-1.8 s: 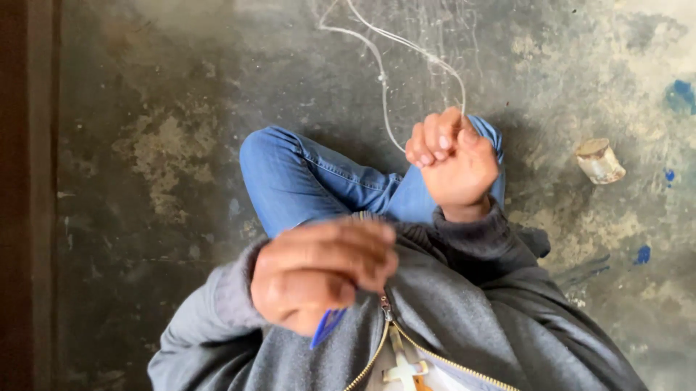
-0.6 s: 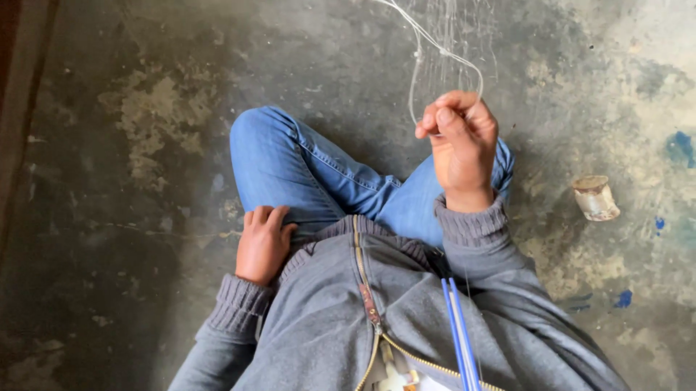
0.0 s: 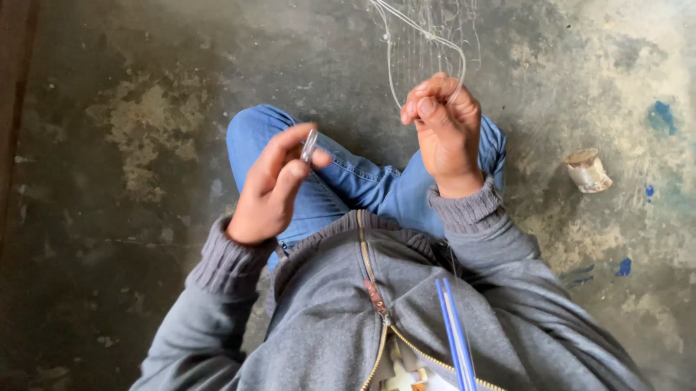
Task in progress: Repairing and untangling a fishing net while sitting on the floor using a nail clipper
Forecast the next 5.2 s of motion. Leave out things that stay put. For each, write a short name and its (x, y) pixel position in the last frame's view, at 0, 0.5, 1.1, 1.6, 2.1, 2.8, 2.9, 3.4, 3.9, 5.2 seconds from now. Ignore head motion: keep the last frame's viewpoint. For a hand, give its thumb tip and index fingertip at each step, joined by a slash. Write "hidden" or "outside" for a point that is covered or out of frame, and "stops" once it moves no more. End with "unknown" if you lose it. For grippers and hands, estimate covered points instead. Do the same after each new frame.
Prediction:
translucent fishing net with white cord: (428, 43) (407, 60) (393, 58) (404, 58) (407, 37) outside outside outside outside outside
metal nail clipper: (309, 147) (340, 145) (349, 138) (365, 130) (306, 122) (362, 160) (364, 156) (356, 148) stops
left hand: (304, 162)/(312, 128) (353, 145)/(338, 117) (365, 143)/(333, 129) (372, 137)/(347, 130) (323, 123)/(313, 119) (356, 155)/(356, 145) (358, 154)/(360, 146) (243, 61)/(263, 66) (149, 95)/(166, 92) (205, 124)/(216, 122)
right hand: (422, 101)/(420, 95) (393, 130)/(401, 115) (382, 118)/(387, 113) (392, 115)/(393, 111) (474, 64)/(457, 59) (585, 22)/(575, 13) (551, 34)/(538, 26) (396, 26)/(385, 24) (455, 38)/(450, 32) (379, 69)/(374, 65)

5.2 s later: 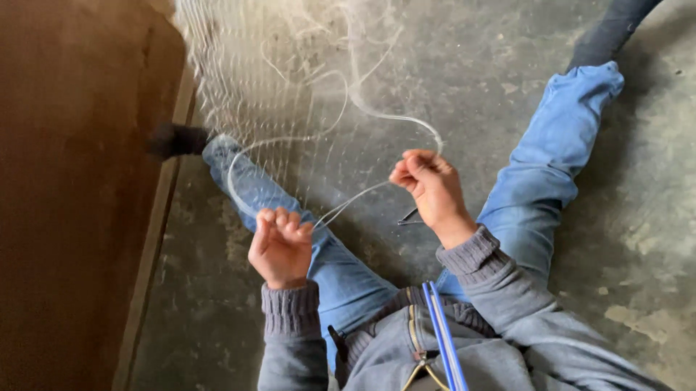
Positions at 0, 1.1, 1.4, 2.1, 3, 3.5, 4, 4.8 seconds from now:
translucent fishing net with white cord: (310, 109) (342, 68) (310, 69) (279, 64) (316, 43) (304, 55) (309, 79) (346, 67)
left hand: (261, 220)/(268, 219) (302, 209)/(315, 212) (206, 237)/(222, 241) (146, 243)/(162, 238) (228, 179)/(247, 179) (216, 208)/(226, 198) (226, 209)/(240, 200) (312, 198)/(331, 198)
right hand: (412, 159)/(408, 154) (399, 146)/(399, 146) (504, 78)/(503, 80) (474, 130)/(484, 132) (451, 129)/(451, 130) (452, 127)/(454, 128) (454, 127)/(458, 129) (390, 156)/(394, 155)

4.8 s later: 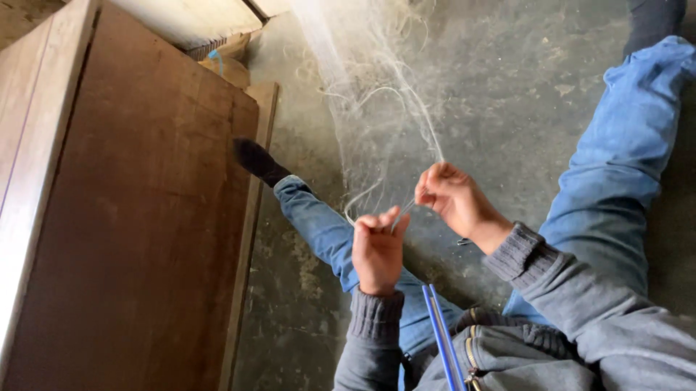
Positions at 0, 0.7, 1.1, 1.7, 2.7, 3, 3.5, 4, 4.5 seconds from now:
translucent fishing net with white cord: (375, 109) (360, 120) (358, 120) (351, 115) (348, 111) (377, 97) (369, 108) (359, 120) (339, 127)
left hand: (358, 226)/(375, 225) (295, 249)/(304, 244) (287, 254)/(294, 252) (324, 254)/(340, 261) (286, 241)/(288, 236) (365, 219)/(381, 197) (311, 230)/(325, 229) (307, 229)/(310, 220) (260, 250)/(267, 246)
right hand: (428, 180)/(431, 178) (488, 146)/(492, 151) (492, 145)/(497, 149) (482, 182)/(471, 193) (471, 138)/(466, 134) (403, 193)/(402, 187) (466, 142)/(462, 140) (467, 168)/(467, 162) (475, 160)/(476, 157)

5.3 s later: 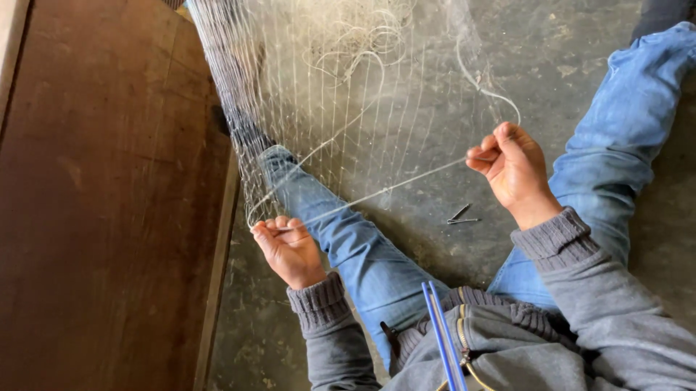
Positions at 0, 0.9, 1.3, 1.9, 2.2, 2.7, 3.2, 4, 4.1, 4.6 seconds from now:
translucent fishing net with white cord: (343, 103) (399, 109) (416, 113) (357, 112) (354, 108) (358, 77) (344, 90) (322, 88) (317, 87) (321, 96)
left hand: (254, 231)/(260, 223) (370, 170)/(374, 162) (397, 180)/(399, 177) (281, 220)/(283, 216) (274, 224)/(277, 219) (333, 208)/(351, 213) (254, 238)/(268, 244) (248, 244)/(257, 240) stops
right hand: (505, 125)/(498, 134) (508, 160)/(501, 154) (557, 120)/(544, 113) (571, 100)/(572, 92) (561, 111)/(567, 105) (443, 167)/(447, 168) (537, 118)/(543, 117) (497, 128)/(484, 123) (516, 125)/(494, 115) (468, 158)/(440, 140)

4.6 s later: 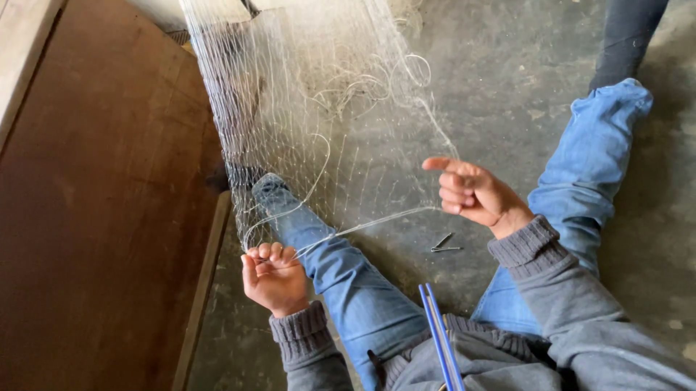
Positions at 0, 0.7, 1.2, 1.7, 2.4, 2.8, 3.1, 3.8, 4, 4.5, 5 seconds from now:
translucent fishing net with white cord: (321, 119) (329, 113) (332, 107) (317, 116) (379, 113) (358, 128) (315, 118) (321, 112) (295, 120) (294, 129) (293, 123)
left hand: (244, 257)/(253, 256) (234, 254)/(242, 245) (283, 228)/(293, 226) (224, 252)/(230, 253) (366, 227)/(392, 211) (341, 241)/(356, 235) (264, 248)/(278, 238) (288, 258)/(301, 249) (224, 293)/(239, 280) (153, 308)/(167, 288) (178, 289)/(192, 274)
right hand: (455, 180)/(429, 164) (427, 188)/(421, 186) (408, 176)/(397, 177) (482, 158)/(480, 158) (406, 219)/(408, 214) (415, 169)/(407, 168) (451, 129)/(446, 131) (351, 215)/(327, 238) (407, 116)/(401, 129) (511, 95)/(496, 104) (479, 112)/(472, 119)

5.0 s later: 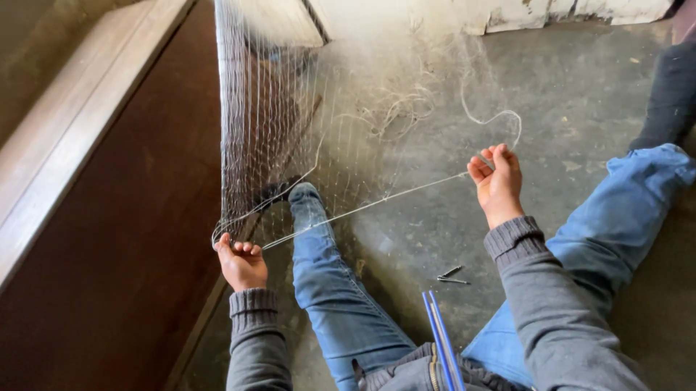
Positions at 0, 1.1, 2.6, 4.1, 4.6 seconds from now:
translucent fishing net with white cord: (332, 125) (350, 154) (419, 178) (420, 188) (417, 185)
left hand: (213, 243)/(226, 235) (298, 243)/(309, 240) (373, 232)/(400, 213) (395, 236)/(398, 228) (419, 241)/(414, 236)
right hand: (504, 142)/(496, 148) (416, 178)/(410, 181) (451, 231)/(450, 228) (461, 221)/(460, 221) (432, 230)/(434, 229)

